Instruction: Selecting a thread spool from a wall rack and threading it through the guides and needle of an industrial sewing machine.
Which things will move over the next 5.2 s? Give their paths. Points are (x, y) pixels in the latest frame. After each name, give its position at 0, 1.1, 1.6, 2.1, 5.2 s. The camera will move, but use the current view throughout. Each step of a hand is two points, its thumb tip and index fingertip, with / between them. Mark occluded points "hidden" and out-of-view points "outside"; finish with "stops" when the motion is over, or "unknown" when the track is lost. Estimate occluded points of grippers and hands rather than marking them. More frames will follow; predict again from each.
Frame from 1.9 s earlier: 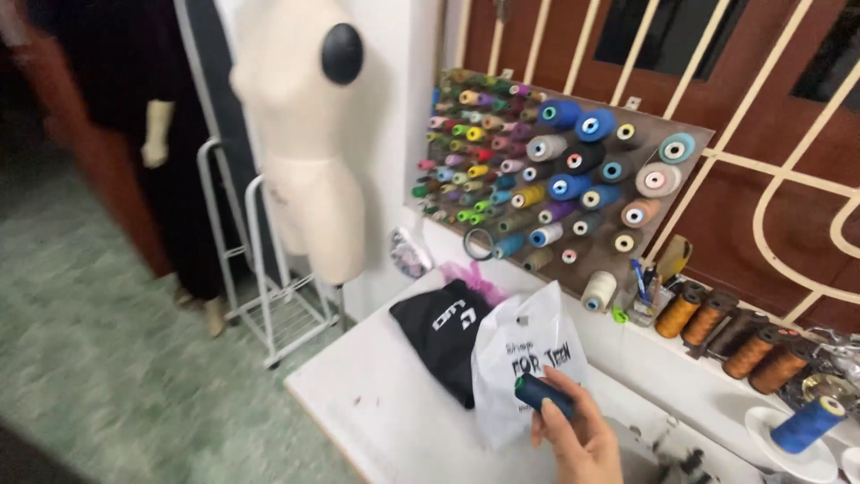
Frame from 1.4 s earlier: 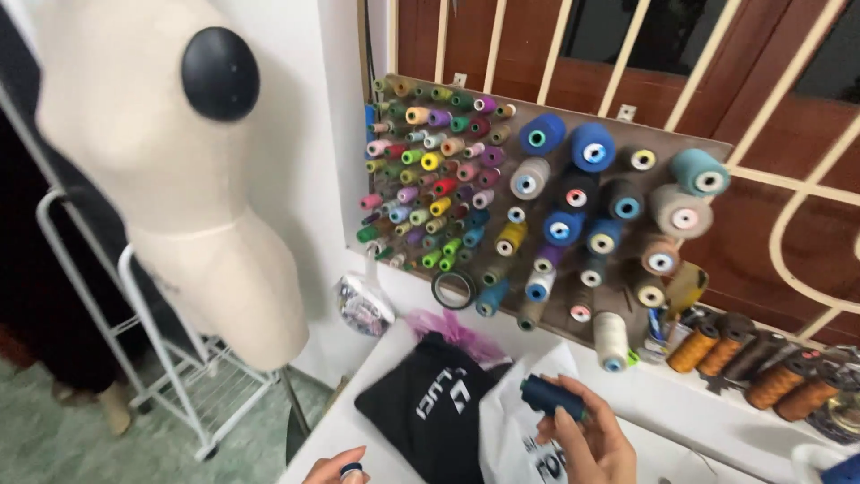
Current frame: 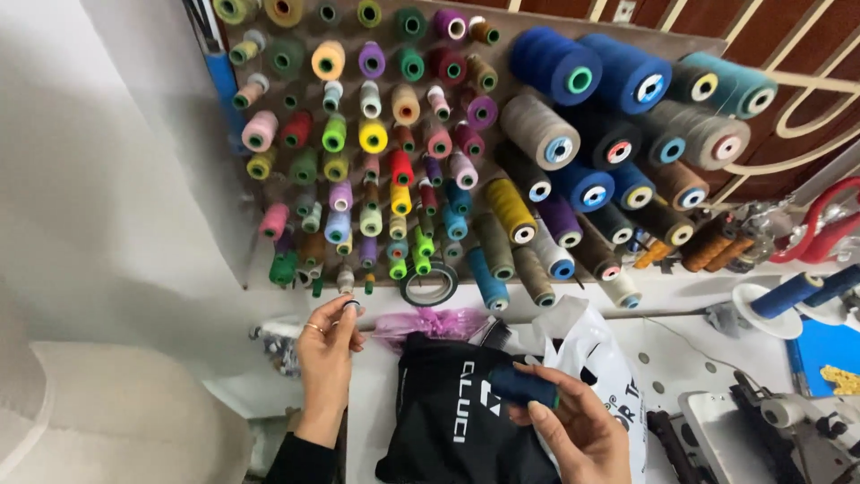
dark blue thread spool: (524, 387) (545, 338) (537, 317) (500, 289) (492, 259)
small dark thread bobbin: (351, 308) (445, 282) (449, 267) (448, 264) hidden
brown thread cone: (680, 186) (680, 186) (680, 186) (680, 186) (698, 181)
left hand: (351, 312)/(353, 299) (453, 287)/(449, 280) (448, 269)/(444, 265) (444, 264)/(437, 264) unknown
right hand: (531, 407)/(533, 371) (554, 359)/(557, 334) (543, 335)/(547, 314) (496, 306)/(511, 288) (680, 195)/(723, 175)

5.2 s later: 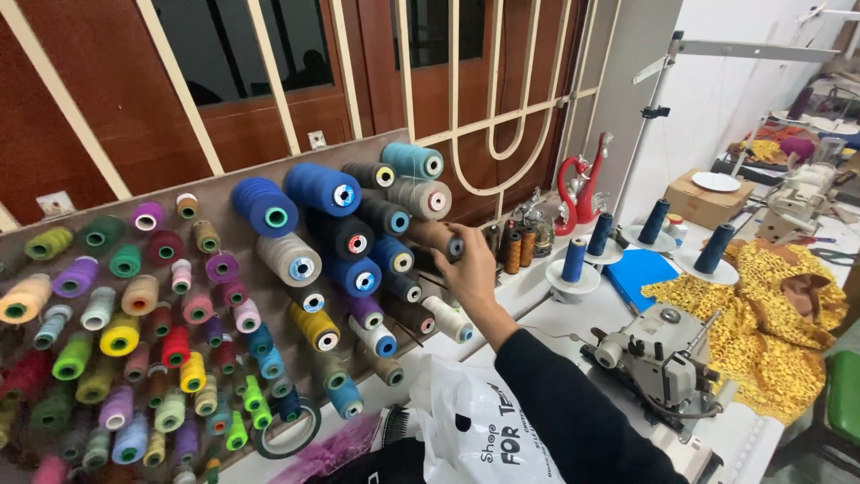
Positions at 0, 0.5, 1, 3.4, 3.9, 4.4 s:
brown thread cone: (437, 238) (611, 337) hidden outside outside outside
right hand: (434, 252)/(451, 226) (622, 353)/(626, 332) unknown

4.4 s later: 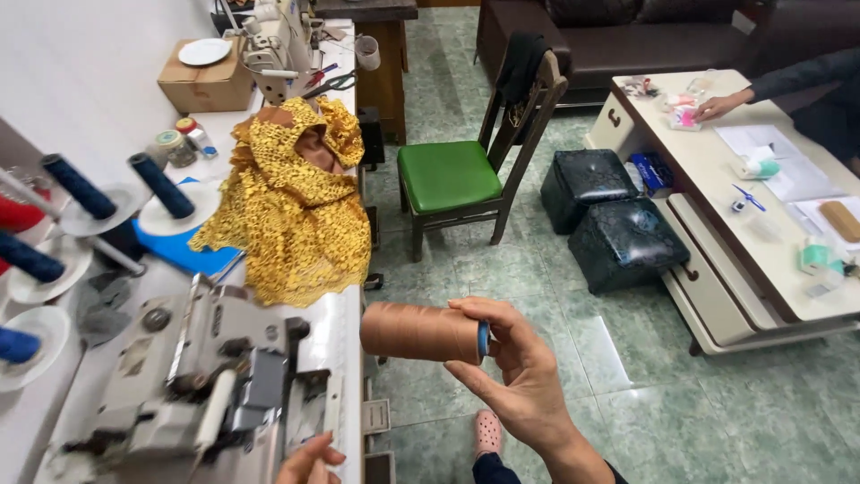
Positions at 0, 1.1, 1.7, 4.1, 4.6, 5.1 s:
brown thread cone: (423, 333) (556, 113) (602, 30) outside outside outside
left hand: (325, 473)/(325, 436) (537, 94)/(536, 99) outside unknown
right hand: (452, 362)/(461, 311) (570, 117)/(577, 95) outside/(624, 0) outside outside outside

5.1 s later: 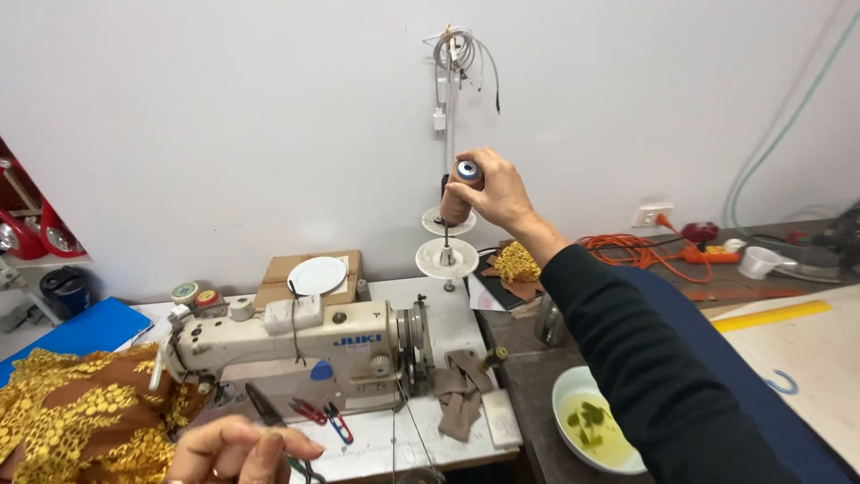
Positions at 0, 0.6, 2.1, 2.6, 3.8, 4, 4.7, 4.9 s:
brown thread cone: (460, 192) (445, 225) (444, 235) stops
left hand: (279, 411)/(269, 416) (375, 198)/(372, 200) (464, 149)/(464, 141) (461, 112)/(458, 126) (429, 83)/(431, 91) (428, 85)/(429, 93) (437, 94)/(441, 103) (434, 98)/(439, 108)
right hand: (449, 185)/(457, 161) (438, 221)/(432, 204) (476, 137)/(477, 142) (477, 120)/(473, 108) (467, 63)/(465, 61) (464, 63)/(463, 61) unknown

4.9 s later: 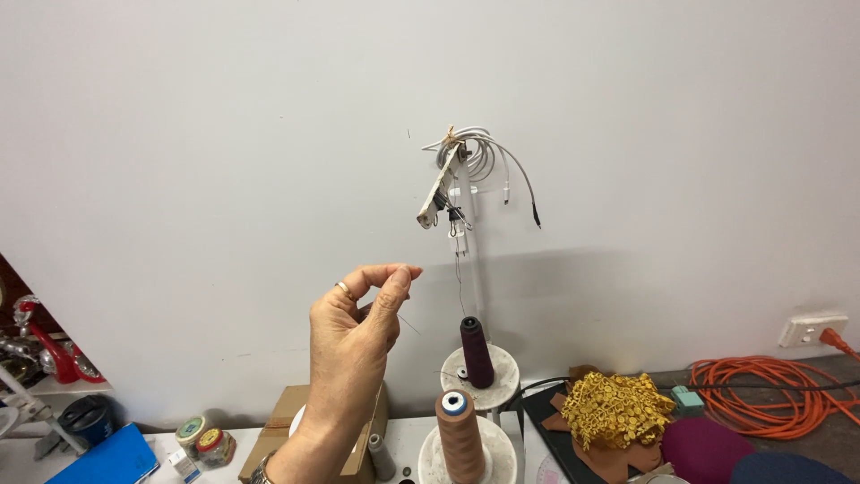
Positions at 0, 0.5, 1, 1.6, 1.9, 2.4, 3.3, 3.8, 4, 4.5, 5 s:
left hand: (404, 272)/(418, 280) (400, 274)/(414, 278) (396, 273)/(410, 277) (395, 275)/(411, 279) (397, 276)/(411, 281) (396, 276)/(408, 284) (394, 280)/(408, 285) (395, 282)/(409, 286) (397, 282)/(411, 287) (389, 261)/(403, 262) (391, 266)/(404, 266)

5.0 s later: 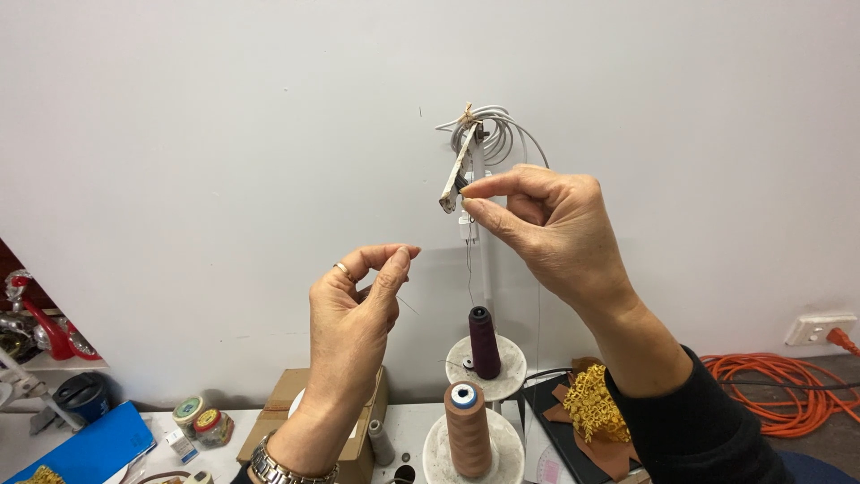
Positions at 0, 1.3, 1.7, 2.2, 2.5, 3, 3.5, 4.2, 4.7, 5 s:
left hand: (405, 254)/(418, 254) (496, 291)/(494, 303) (473, 271)/(473, 288) (455, 257)/(454, 278) (445, 251)/(443, 273) (447, 257)/(440, 277) (430, 250)/(428, 270) (430, 255)/(427, 275) (428, 259)/(427, 279) (431, 262)/(430, 283)
right hand: (470, 201)/(465, 199) (494, 241)/(484, 238) (490, 284)/(481, 267) (497, 222)/(499, 230) (489, 229)/(488, 222) (462, 268)/(444, 254) (478, 199)/(481, 204) (464, 194)/(465, 203) stops

